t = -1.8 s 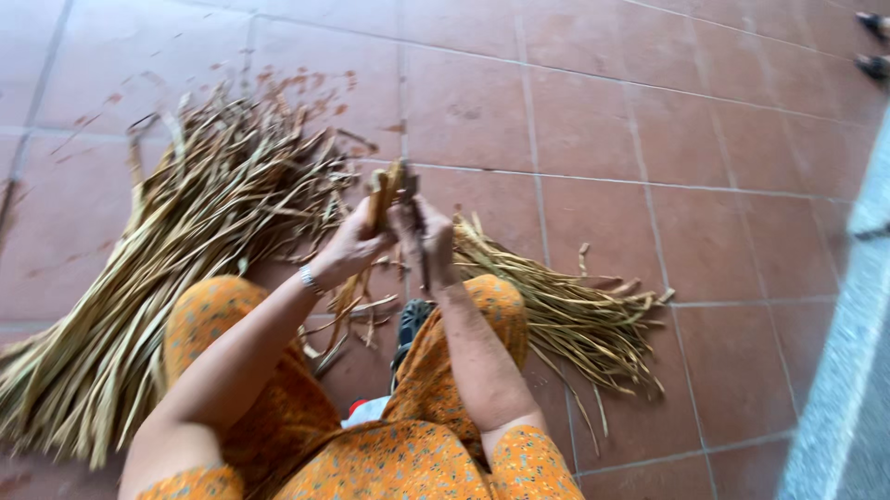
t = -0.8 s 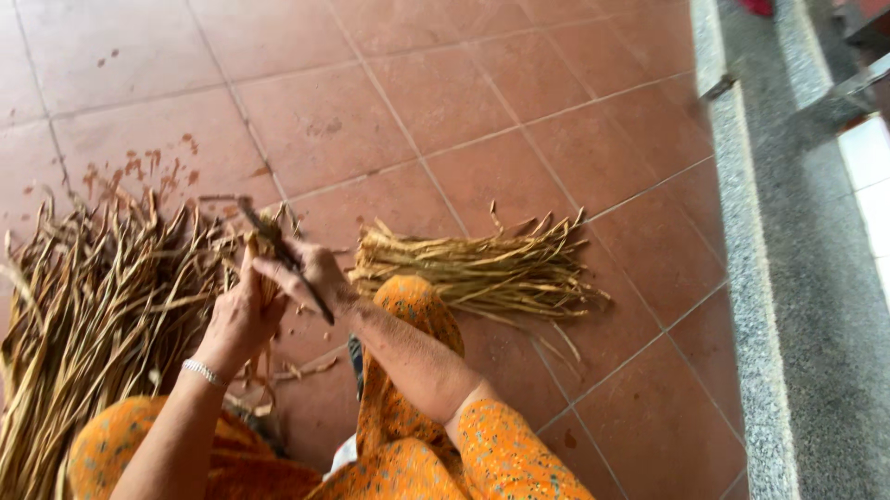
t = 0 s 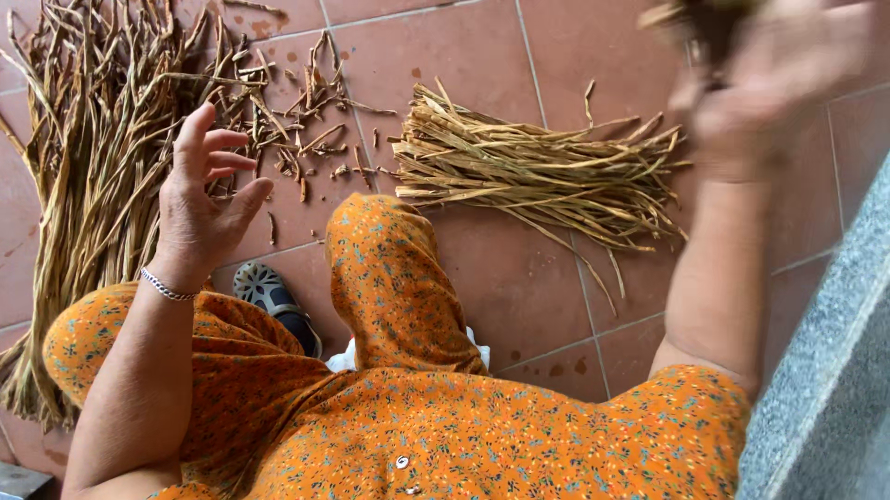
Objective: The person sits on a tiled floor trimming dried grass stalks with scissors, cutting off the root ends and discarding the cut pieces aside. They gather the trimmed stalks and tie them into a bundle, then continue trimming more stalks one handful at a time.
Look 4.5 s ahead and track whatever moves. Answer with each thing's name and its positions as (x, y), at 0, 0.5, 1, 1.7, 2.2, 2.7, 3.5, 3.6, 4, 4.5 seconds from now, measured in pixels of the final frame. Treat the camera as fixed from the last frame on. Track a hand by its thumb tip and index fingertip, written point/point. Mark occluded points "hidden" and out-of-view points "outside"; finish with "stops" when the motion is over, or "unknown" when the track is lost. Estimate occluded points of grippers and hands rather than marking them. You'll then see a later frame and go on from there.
black metal scissors: (709, 58) (443, 131) (430, 140) outside (168, 25) (164, 20) (256, 71) (252, 76) (268, 55) (286, 183)
small handful of dried stalks: (702, 19) (529, 130) hidden hidden hidden hidden hidden hidden hidden hidden
thin handful of dried stalks: hidden hidden hidden hidden hidden outside outside outside (252, 88) (216, 147)
left hand: (268, 186)/(207, 106) (278, 162)/(235, 90) (211, 126)/(158, 55) outside (27, 213)/outside outside outside outside (284, 161)/(274, 156) (120, 57)/(140, 31)
right hand: (699, 53)/(718, 48) (443, 141)/(437, 119) (427, 161)/(437, 115) outside outside/(165, 22) outside/(155, 8) (224, 54)/(237, 54) (218, 68)/(221, 62) (228, 42)/(233, 71) (259, 197)/(255, 184)

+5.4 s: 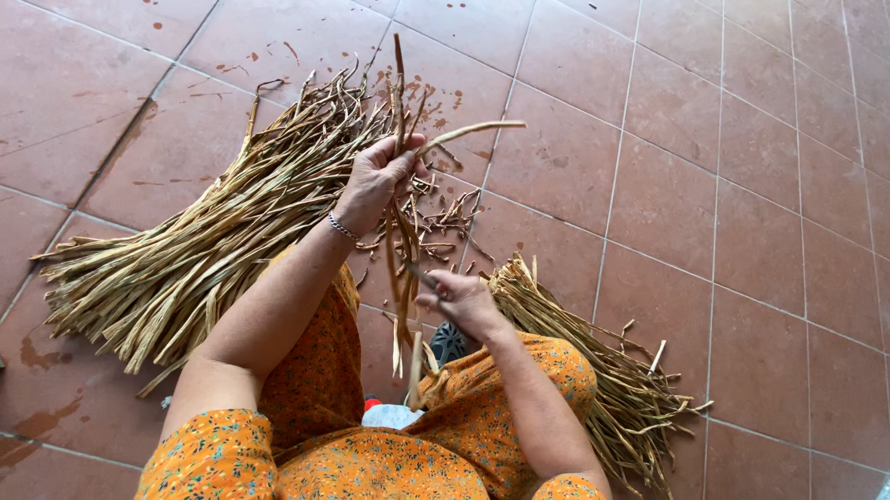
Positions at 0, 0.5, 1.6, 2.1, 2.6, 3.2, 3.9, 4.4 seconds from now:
black metal scissors: (431, 283) (506, 244) (480, 247) (472, 246) (488, 242) (489, 242) (477, 243) (725, 351)
thin handful of dried stalks: (400, 229) (390, 233) (399, 258) (401, 258) (395, 263) (388, 267) (428, 266) (603, 309)
left hand: (411, 153)/(423, 142) (434, 193)/(444, 181) (441, 200)/(445, 188) (447, 199)/(447, 202) (446, 207)/(444, 201) (447, 211)/(450, 205) (448, 190)/(438, 160) (450, 315)/(447, 304)
right hand: (417, 302)/(424, 284) (516, 236)/(490, 221) (468, 242)/(467, 227) (464, 243)/(457, 229) (484, 232)/(468, 231) (479, 229)/(473, 234) (454, 227)/(455, 229) (747, 329)/(726, 330)

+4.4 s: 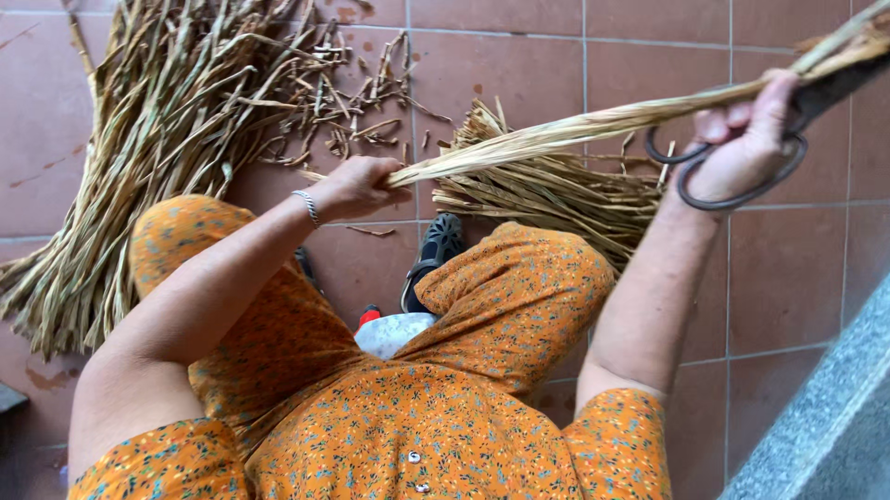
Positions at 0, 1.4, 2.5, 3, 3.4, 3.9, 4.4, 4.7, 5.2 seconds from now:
black metal scissors: (762, 131) (526, 283) stops
thin handful of dried stalks: (584, 128) (596, 169) hidden hidden hidden hidden hidden hidden hidden
bundle of trimmed dried stalks: (563, 194) (563, 194) (585, 188) (590, 173) stops
single long dried stalk: hidden hidden hidden hidden (592, 262) (523, 257) (522, 249) (529, 261) (508, 295)
left hand: (405, 199)/(400, 186) (489, 152)/(494, 115) (487, 180)/(506, 159) (509, 159)/(501, 133) (503, 170)/(498, 160) (518, 180)/(530, 110) (483, 198)/(529, 133) (502, 164)/(532, 128) (494, 150)/(505, 134)
right hand: (796, 83)/(763, 96) (512, 293)/(528, 273) (538, 156)/(542, 142) (537, 158)/(539, 155) (542, 260)/(545, 258) (496, 218)/(486, 221) (506, 173)/(493, 173) (512, 197)/(501, 199) (496, 246)/(487, 249)

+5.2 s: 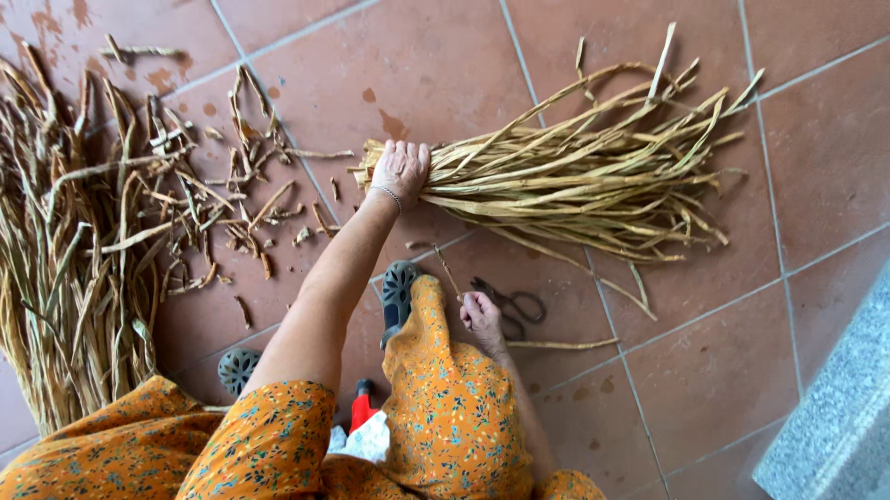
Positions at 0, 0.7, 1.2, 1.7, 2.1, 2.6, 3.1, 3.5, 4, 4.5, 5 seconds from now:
bundle of trimmed dried stalks: (542, 178) (562, 209) (560, 202) (550, 206) (554, 214) (555, 212) (554, 225) (562, 222) (550, 200) (541, 194) (540, 197)
single long dried stalk: (494, 340) (440, 259) (437, 249) (469, 230) (451, 166) (421, 182) (457, 242) (463, 246) (439, 232) (438, 230) (446, 223)
left hand: (416, 176)/(421, 151) (445, 258)/(443, 225) (434, 241)/(436, 204) (439, 237)/(435, 196) (436, 232)/(442, 192) (434, 238)/(434, 223) (455, 272)/(447, 222) (461, 272)/(451, 229) (437, 241)/(436, 193) (444, 255)/(429, 191) (446, 259)/(434, 214)
right hand: (463, 287)/(455, 290) (441, 227)/(433, 227) (435, 244)/(431, 234) (461, 222)/(448, 214) (437, 180)/(440, 181) (417, 179)/(423, 172) (437, 263)/(438, 266) (433, 250)/(433, 230) (453, 269)/(441, 254) (453, 232)/(465, 226) (447, 248)/(451, 231)

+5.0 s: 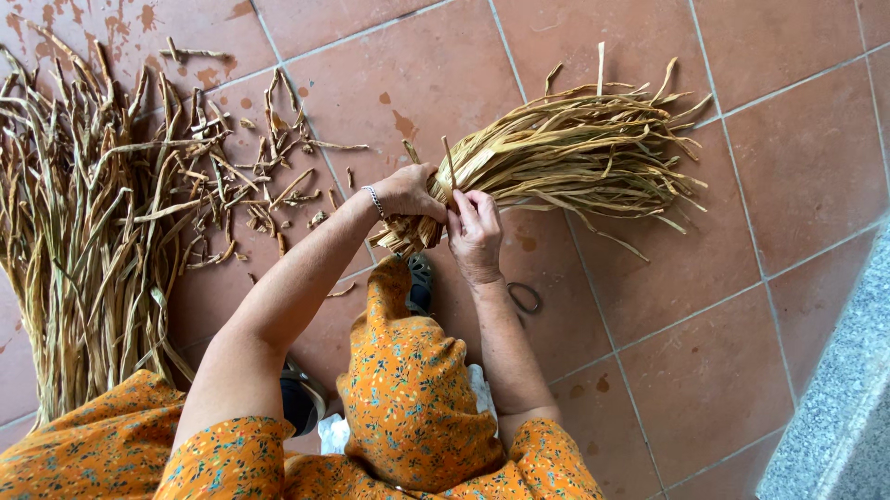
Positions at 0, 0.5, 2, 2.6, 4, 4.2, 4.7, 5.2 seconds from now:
bundle of trimmed dried stalks: (535, 160) (534, 161) (540, 147) (547, 152) (464, 194) (541, 219) (601, 155) (601, 155)
single long dried stalk: (452, 187) (448, 191) (482, 218) (476, 228) (367, 202) (418, 190) (564, 171) (564, 171)
left hand: (451, 219)/(441, 185) (449, 213)/(448, 170) (481, 205)/(489, 195) (484, 230)/(499, 210) (371, 247)/(427, 222) (432, 210)/(477, 182) (398, 208)/(416, 187) (193, 180)/(181, 196)
right hand: (452, 210)/(456, 191) (463, 196)/(467, 191) (475, 240)/(474, 209) (468, 249)/(470, 221) (604, 190)/(592, 167) (699, 262)/(680, 210) (628, 325)/(608, 316) (544, 184)/(529, 187)

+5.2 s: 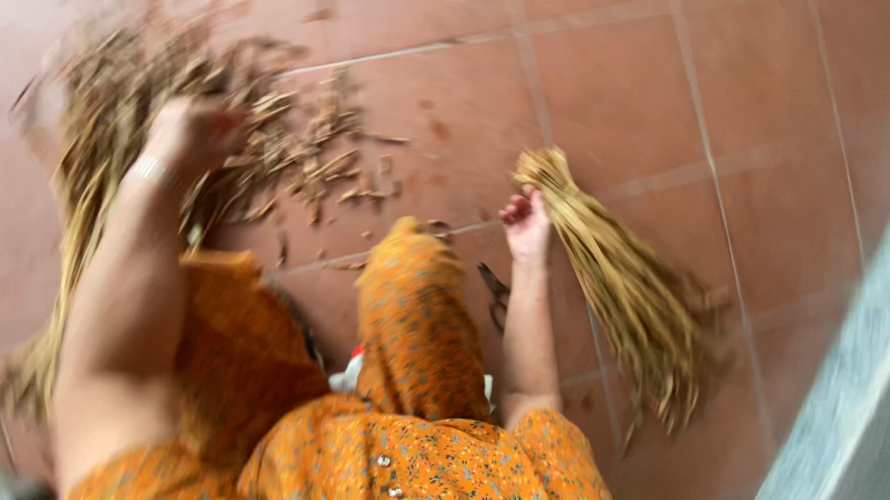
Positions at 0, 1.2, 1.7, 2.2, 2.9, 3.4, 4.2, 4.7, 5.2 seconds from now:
thick handful of dried stalks: hidden hidden (3, 232) outside (282, 119) (361, 74) (361, 49) (301, 57) (313, 39)
left hand: (256, 113)/(243, 126) (103, 255)/(82, 247) (5, 250)/outside outside (212, 35)/(208, 12) (237, 153)/(285, 151) (271, 137)/(283, 134) (134, 54)/(185, 39) (265, 115)/(224, 101)
right hand: (540, 185)/(527, 185) (450, 256)/(451, 264) (449, 234)/(453, 240) (457, 122)/(461, 125) (263, 107)/(256, 116) (399, 2)/outside outside (317, 18)/(330, 4) outside

